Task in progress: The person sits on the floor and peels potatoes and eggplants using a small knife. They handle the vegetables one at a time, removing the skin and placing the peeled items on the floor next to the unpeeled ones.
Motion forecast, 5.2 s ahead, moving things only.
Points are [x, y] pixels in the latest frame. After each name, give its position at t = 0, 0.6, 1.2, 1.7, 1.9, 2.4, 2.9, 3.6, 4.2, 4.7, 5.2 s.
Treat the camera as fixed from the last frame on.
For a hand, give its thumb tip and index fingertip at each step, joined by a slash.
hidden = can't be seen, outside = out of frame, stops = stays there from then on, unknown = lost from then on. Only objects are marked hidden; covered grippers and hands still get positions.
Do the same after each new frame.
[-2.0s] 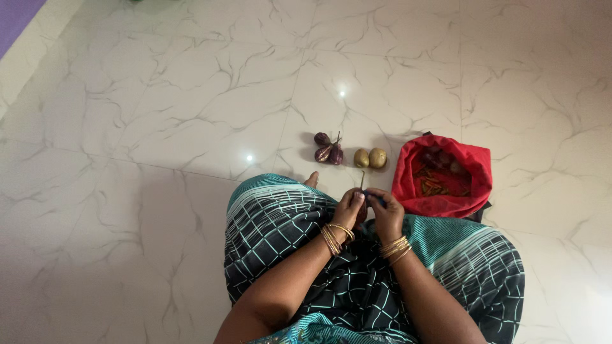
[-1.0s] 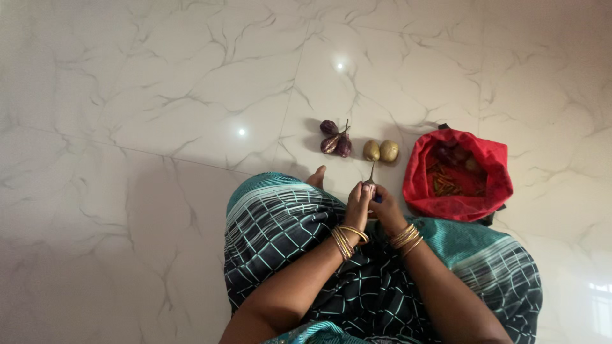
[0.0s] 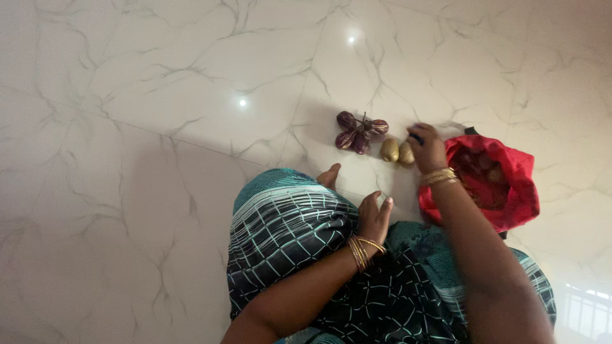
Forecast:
small purple eggplant: [461, 164] [461, 164] [463, 163] [428, 190] [387, 213] [391, 214] [387, 206] [385, 214] [380, 212] [379, 207] [381, 205]
small blue peeler knife: [416, 139] [484, 188] [465, 183] [443, 177] [406, 207] [407, 213] [395, 217] [405, 216] [401, 218] [401, 214] [404, 213]
left hand: [389, 201]/[378, 193] [394, 223]/[387, 217] [396, 227]/[390, 219] [381, 195]/[394, 205] [379, 185]/[394, 199] [383, 191]/[395, 198] [379, 192]/[386, 196] [383, 198]/[387, 196] [381, 196]/[382, 197] [380, 190]/[381, 191] [383, 191]/[383, 192]
right hand: [410, 140]/[410, 130] [492, 185]/[481, 181] [454, 173]/[472, 161] [417, 201]/[431, 179] [390, 230]/[397, 205] [410, 224]/[403, 217] [402, 224]/[394, 215] [402, 216]/[403, 207] [400, 217]/[400, 208] [396, 212]/[396, 204] [399, 212]/[399, 204]

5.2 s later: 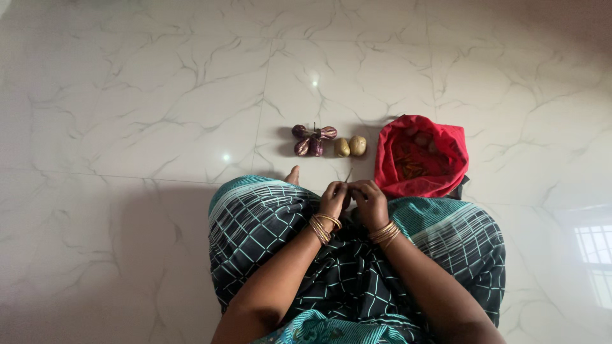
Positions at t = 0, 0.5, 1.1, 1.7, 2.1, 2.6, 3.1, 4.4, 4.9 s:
small purple eggplant: [345, 197] [345, 196] [338, 191] [330, 189] [337, 191] stops
left hand: [344, 185]/[345, 187] [345, 186]/[346, 187] [336, 179]/[340, 183] [333, 179]/[335, 186] [340, 182]/[338, 182] [344, 184]/[341, 180] [341, 184]/[339, 179] [344, 186]/[342, 185] [348, 189]/[344, 185]

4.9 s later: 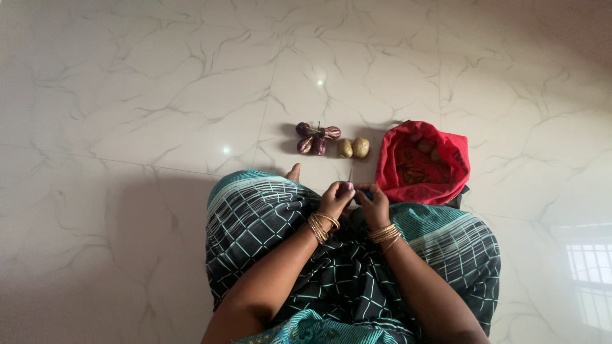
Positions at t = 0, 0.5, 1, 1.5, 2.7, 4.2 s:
small blue peeler knife: [365, 193] [360, 195] [357, 196] [354, 199] [361, 194] [369, 191]
right hand: [357, 191]/[357, 187] [354, 194]/[354, 190] [352, 195]/[351, 191] [351, 199]/[351, 194] [355, 193]/[355, 189] [378, 186]/[375, 180]

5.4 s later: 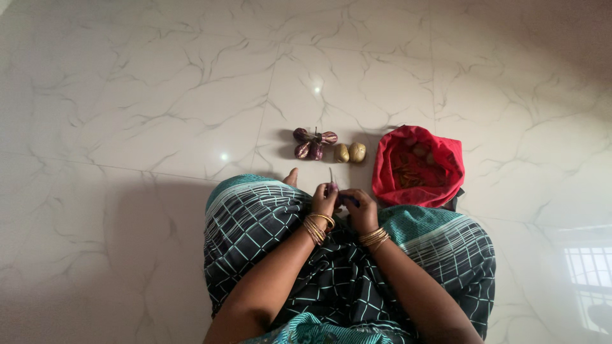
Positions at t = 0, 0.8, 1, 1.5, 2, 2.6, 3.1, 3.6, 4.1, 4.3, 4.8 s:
small purple eggplant: [333, 195] [345, 200] [331, 191] [331, 192] [328, 191] [334, 195] stops
small blue peeler knife: [350, 200] [361, 193] [351, 198] [350, 198] [347, 201] [353, 201] stops
left hand: [337, 188]/[335, 188] [351, 198]/[344, 192] [342, 189]/[335, 187] [337, 185]/[330, 184] [337, 186]/[330, 184] [342, 194]/[338, 189] [342, 193]/[335, 188] [347, 198]/[339, 192] stops
right hand: [346, 201]/[345, 192] [353, 191]/[353, 186] [345, 199]/[344, 194] [345, 198]/[343, 193] [343, 201]/[342, 196] [345, 201]/[344, 197] [343, 203]/[342, 198] [348, 199]/[347, 194] stops

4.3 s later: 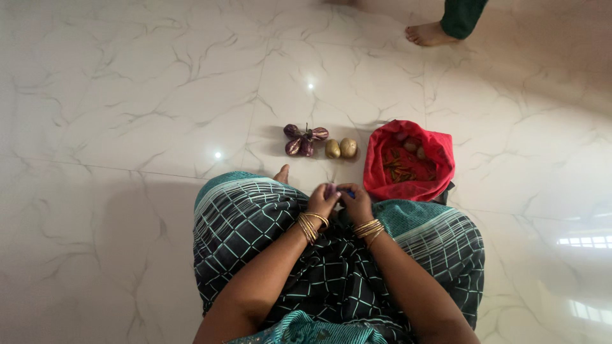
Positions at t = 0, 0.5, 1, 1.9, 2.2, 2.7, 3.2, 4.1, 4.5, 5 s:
small purple eggplant: [331, 194] [328, 195] [332, 197] [335, 195] [327, 187] [325, 187] [326, 186] [320, 187] stops
left hand: [339, 193]/[333, 187] [337, 193]/[330, 187] [339, 192]/[333, 190] [340, 189]/[336, 183] [328, 178]/[327, 175] [327, 179]/[325, 175] [332, 183]/[325, 177] [326, 183]/[321, 180] [327, 185]/[326, 183] [323, 181]/[323, 182]

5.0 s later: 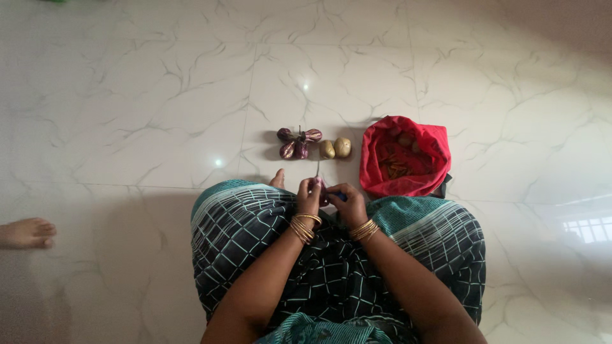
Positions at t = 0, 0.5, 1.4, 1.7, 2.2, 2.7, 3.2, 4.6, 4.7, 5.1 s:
left hand: [319, 182]/[319, 182] [321, 183]/[319, 179] [331, 187]/[329, 182] [326, 186]/[323, 182] [326, 186]/[323, 178] [325, 185]/[321, 179] [321, 179]/[319, 177] [324, 180]/[321, 177] [319, 178]/[315, 174] [325, 183]/[325, 179]
right hand: [330, 196]/[331, 190] [329, 196]/[330, 190] [338, 186]/[339, 181] [334, 191]/[334, 185] [332, 194]/[333, 188] [333, 193]/[334, 187] [332, 191]/[333, 185] [331, 192]/[332, 186] [327, 196]/[328, 190] [333, 191]/[335, 184]

